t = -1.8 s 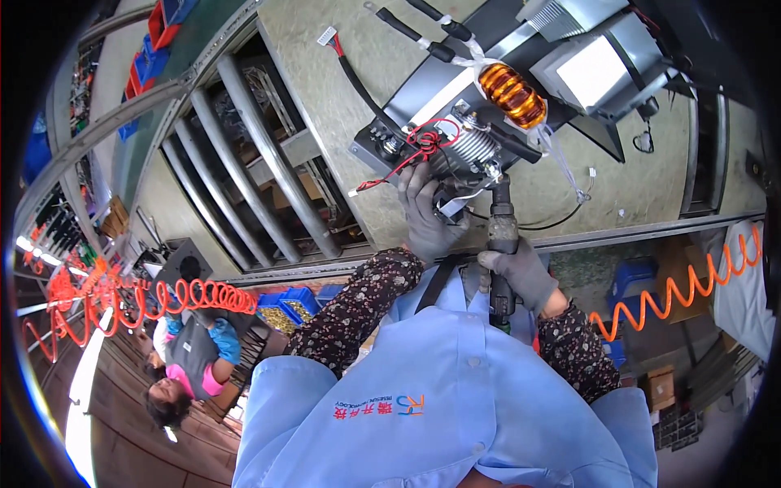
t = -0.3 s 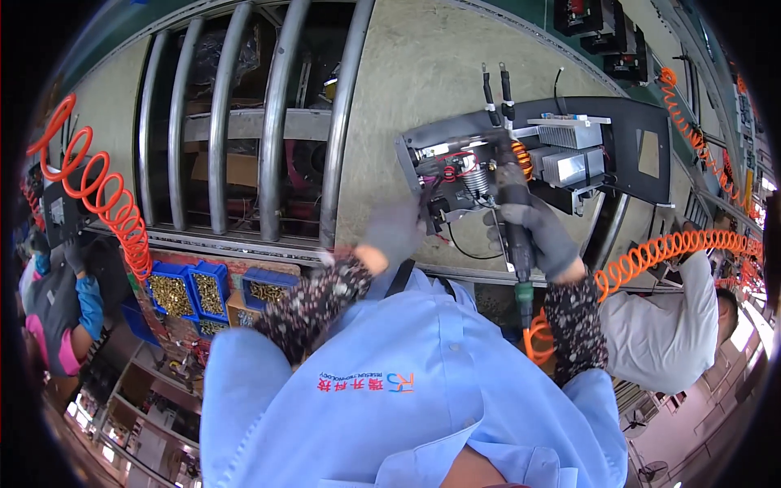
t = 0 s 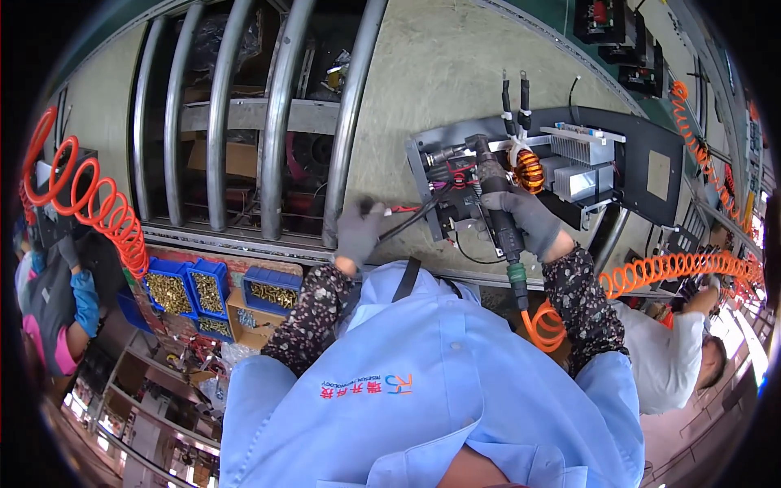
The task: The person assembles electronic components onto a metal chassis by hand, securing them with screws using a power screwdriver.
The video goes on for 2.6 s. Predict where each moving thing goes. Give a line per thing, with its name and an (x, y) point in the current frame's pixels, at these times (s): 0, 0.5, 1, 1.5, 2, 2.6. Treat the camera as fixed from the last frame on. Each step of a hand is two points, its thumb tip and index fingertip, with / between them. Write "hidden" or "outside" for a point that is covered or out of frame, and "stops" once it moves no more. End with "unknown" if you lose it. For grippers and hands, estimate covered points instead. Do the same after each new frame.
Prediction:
pneumatic power screwdriver: (502, 213) (503, 204) (487, 223) (493, 221) stops
left hand: (381, 205)/(378, 204) (471, 121)/(460, 107) (477, 149)/(477, 133) (473, 151)/(471, 136) (473, 144)/(471, 135) (477, 135)/(464, 119)
right hand: (486, 197)/(480, 197) (489, 187)/(479, 195) (474, 205)/(467, 210) (478, 203)/(468, 201) stops

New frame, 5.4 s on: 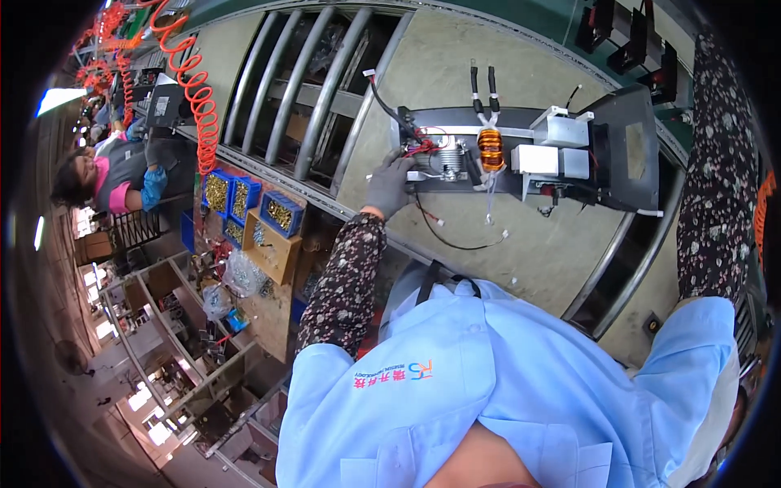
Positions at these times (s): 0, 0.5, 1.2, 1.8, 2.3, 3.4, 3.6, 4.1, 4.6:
black metal chassis with copper coil and heat sinks: (512, 154) (518, 151) (525, 158) (527, 158) (529, 160) (527, 157) (510, 150) (519, 161) (518, 158)
left hand: (407, 197)/(409, 164) (405, 191)/(410, 159) (423, 187)/(435, 149) (429, 183)/(440, 157) (430, 183)/(439, 158) (428, 184)/(436, 161) (416, 185)/(422, 160) stops
right hand: (683, 138)/(701, 127) (707, 97)/(706, 93) (438, 200)/(445, 202) (430, 208)/(438, 209) (435, 214)/(444, 213) (517, 252)/(516, 244) (688, 76)/(695, 81) outside (541, 83)/(544, 84)

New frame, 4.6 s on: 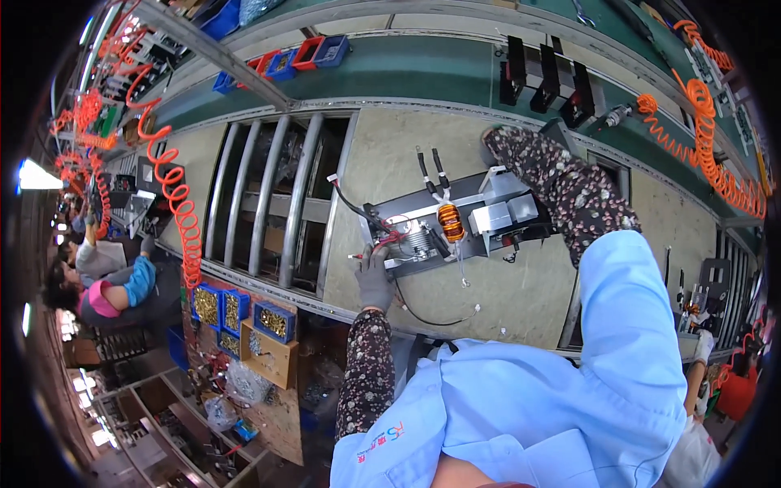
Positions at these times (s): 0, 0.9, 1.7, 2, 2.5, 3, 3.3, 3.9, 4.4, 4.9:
left hand: (385, 277)/(385, 250) (390, 271)/(387, 243) (396, 265)/(391, 237) (393, 266)/(389, 237) (383, 272)/(369, 260) (388, 258)/(384, 261) (370, 208)/(366, 207) (504, 204)/(501, 173) (436, 115)/(431, 87) (404, 142)/(404, 140)
right hand: (470, 146)/(472, 145) (570, 216)/(568, 203) (557, 227)/(564, 226) (549, 258)/(543, 264) (558, 241)/(558, 247) (564, 234)/(568, 230) (559, 271)/(564, 267) (557, 270)/(559, 265) (549, 274)/(554, 274) (534, 285)/(543, 282)

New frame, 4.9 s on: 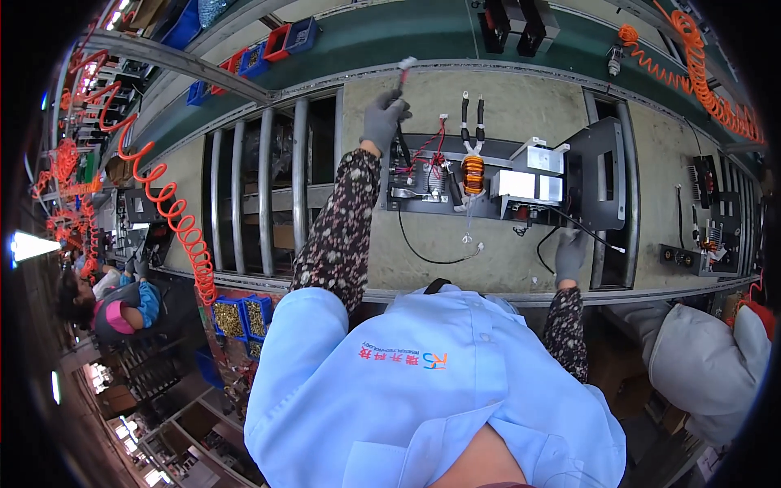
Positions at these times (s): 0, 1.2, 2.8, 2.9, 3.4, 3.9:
pale green pallet board: (466, 183) (466, 183) (398, 189) (384, 186) (310, 196) (292, 178)
left hand: (402, 102)/(401, 100) (460, 164)/(453, 154) (428, 262)/(394, 249) (427, 260)/(395, 244) (403, 258)/(372, 244) (364, 245)/(340, 241)
right hand: (561, 228)/(569, 224) (468, 193)/(472, 196) (490, 255)/(515, 255) (469, 250)/(495, 248) (455, 263)/(464, 267) (525, 295)/(529, 297)

